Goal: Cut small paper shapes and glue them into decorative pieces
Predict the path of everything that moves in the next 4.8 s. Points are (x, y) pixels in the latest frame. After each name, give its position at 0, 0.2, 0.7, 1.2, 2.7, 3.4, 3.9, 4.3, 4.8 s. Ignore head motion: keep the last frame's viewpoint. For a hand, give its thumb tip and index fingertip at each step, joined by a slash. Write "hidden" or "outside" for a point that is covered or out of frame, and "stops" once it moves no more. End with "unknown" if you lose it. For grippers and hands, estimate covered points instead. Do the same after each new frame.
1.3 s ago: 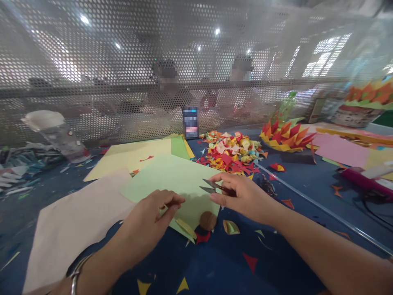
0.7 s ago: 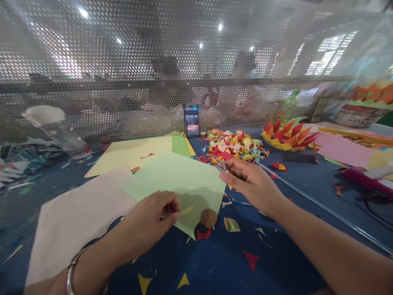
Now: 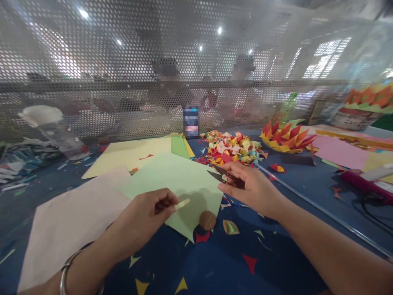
small dark thread snips: (223, 177) (234, 164) (236, 169) (236, 176) (240, 171) (234, 175) stops
pale yellow paper strip: (182, 204) (182, 197) (184, 196) (184, 208) (184, 208) (184, 208) (180, 188) (177, 184) (177, 189)
light green paper sheet: (174, 185) (174, 185) (174, 185) (174, 185) (174, 185) (177, 186) (175, 172) (171, 169) (168, 167)
brown cardboard disc: (208, 220) (208, 220) (208, 220) (208, 220) (208, 220) (208, 220) (197, 189) (191, 181) (189, 181)
left hand: (178, 205)/(177, 210) (177, 200)/(177, 201) (176, 200)/(176, 197) (174, 201)/(178, 197) (146, 220)/(172, 198) (168, 221)/(187, 206) (165, 196)/(166, 201) (162, 193)/(163, 197) (161, 190)/(159, 196)
right hand: (219, 185)/(217, 173) (227, 171)/(227, 159) (228, 164)/(223, 162) (227, 165)/(217, 167) (226, 172)/(225, 174) (223, 178)/(222, 178) stops

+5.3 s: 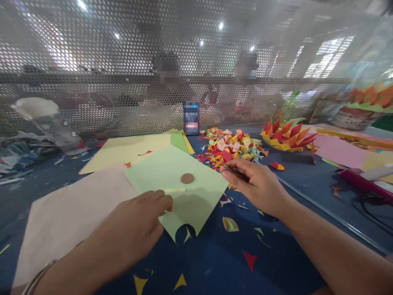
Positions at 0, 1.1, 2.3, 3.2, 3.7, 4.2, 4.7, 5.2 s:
small dark thread snips: (236, 172) (234, 174) (232, 173) (210, 206) (205, 190) (200, 193) (200, 196) (201, 199)
pale yellow paper strip: (175, 191) (175, 196) (176, 199) (185, 196) (192, 194) (198, 202) (182, 187) (178, 188)
left hand: (153, 219)/(169, 215) (167, 204)/(168, 209) (169, 197)/(168, 202) (201, 208)/(202, 211) (194, 195)/(192, 200) (203, 202)/(201, 215) (185, 189)/(185, 196) (182, 188)/(180, 193)
right hand: (224, 174)/(225, 175) (223, 176)/(224, 178) (228, 165)/(219, 177) (200, 214)/(198, 213) (211, 184)/(205, 206) (199, 198)/(202, 208) (199, 206)/(205, 209) (197, 208)/(206, 212)

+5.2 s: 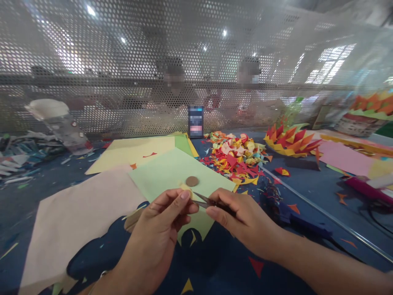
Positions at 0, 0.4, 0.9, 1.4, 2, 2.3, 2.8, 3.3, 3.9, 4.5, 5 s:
pale yellow paper strip: (187, 191) (189, 192) (189, 192) (189, 192) (187, 194) (188, 193) (190, 196) (195, 200) (196, 201) (197, 201) (198, 198)
left hand: (191, 190)/(189, 196) (190, 192)/(188, 196) (190, 193)/(187, 196) (192, 194)/(190, 197) (197, 193)/(191, 202) (198, 195)/(194, 204) (199, 195)/(195, 206) (200, 197)/(196, 208) (201, 199)/(198, 210) (204, 203)/(200, 214) (196, 194)/(193, 204)

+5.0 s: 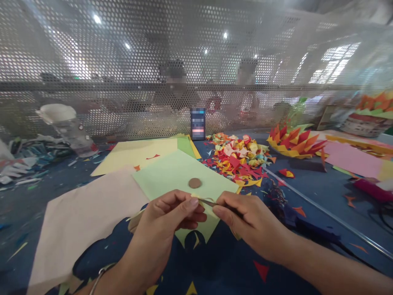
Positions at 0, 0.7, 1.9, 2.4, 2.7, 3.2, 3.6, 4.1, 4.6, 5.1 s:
small dark thread snips: (212, 203) (213, 204) (213, 204) (214, 206) (213, 206) (213, 207) (213, 206) (220, 199) (223, 197) (229, 194)
pale yellow paper strip: (201, 200) (203, 201) (205, 203) (212, 214) (214, 215) (214, 214) (215, 215) (187, 218) stops
thin yellow paper sliver: hidden hidden hidden hidden hidden hidden (181, 201) (181, 201) (186, 207) (197, 211)
left hand: (199, 196)/(196, 206) (204, 198)/(201, 209) (205, 200)/(203, 212) (205, 203)/(203, 216) (207, 203)/(203, 217) (207, 206)/(203, 218) (209, 207)/(203, 216) (175, 192)/(173, 191) (181, 198)/(177, 200) (177, 200)/(173, 203)
right hand: (213, 209)/(224, 222) (215, 209)/(223, 222) (214, 209)/(225, 224) (213, 211)/(223, 224) (213, 211)/(226, 225) (214, 213)/(225, 224) (213, 213)/(226, 222) (217, 204)/(227, 209) (219, 203)/(230, 207) (224, 198)/(234, 200)

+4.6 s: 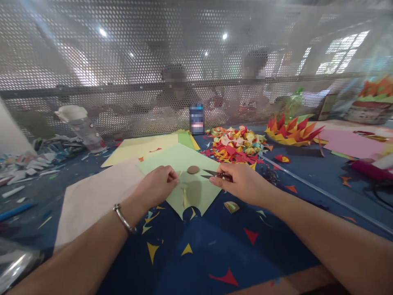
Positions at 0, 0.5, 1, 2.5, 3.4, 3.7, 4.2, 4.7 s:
thin yellow paper sliver: (180, 177) (186, 173) (196, 166) (197, 181) (201, 184) (202, 184) (202, 187) (203, 188)
left hand: (179, 180)/(176, 182) (176, 181)/(173, 184) (193, 171)/(185, 175) (204, 180)/(204, 190) (208, 186)/(211, 192) (208, 191)/(213, 195) (209, 194)/(212, 199) (208, 198)/(212, 199)
right hand: (212, 179)/(222, 184) (219, 179)/(228, 181) (216, 173)/(215, 164) (205, 188)/(203, 187) (205, 188)/(207, 189) (205, 190)/(209, 191) (206, 191)/(209, 190) (203, 192)/(204, 186)

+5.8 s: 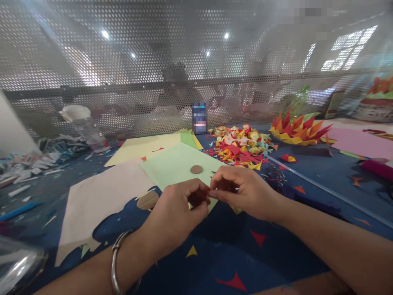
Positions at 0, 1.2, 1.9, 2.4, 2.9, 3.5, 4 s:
left hand: (205, 205)/(210, 205) (210, 202)/(203, 185) (209, 207)/(207, 185) (208, 209)/(210, 185) (209, 198)/(201, 185) (212, 187)/(198, 182) (214, 189)/(200, 184)
right hand: (209, 196)/(213, 193) (210, 194)/(213, 195) (208, 198)/(211, 197) (209, 196)/(211, 193) (210, 187)/(213, 184) (211, 187)/(214, 183) (209, 190)/(212, 188)

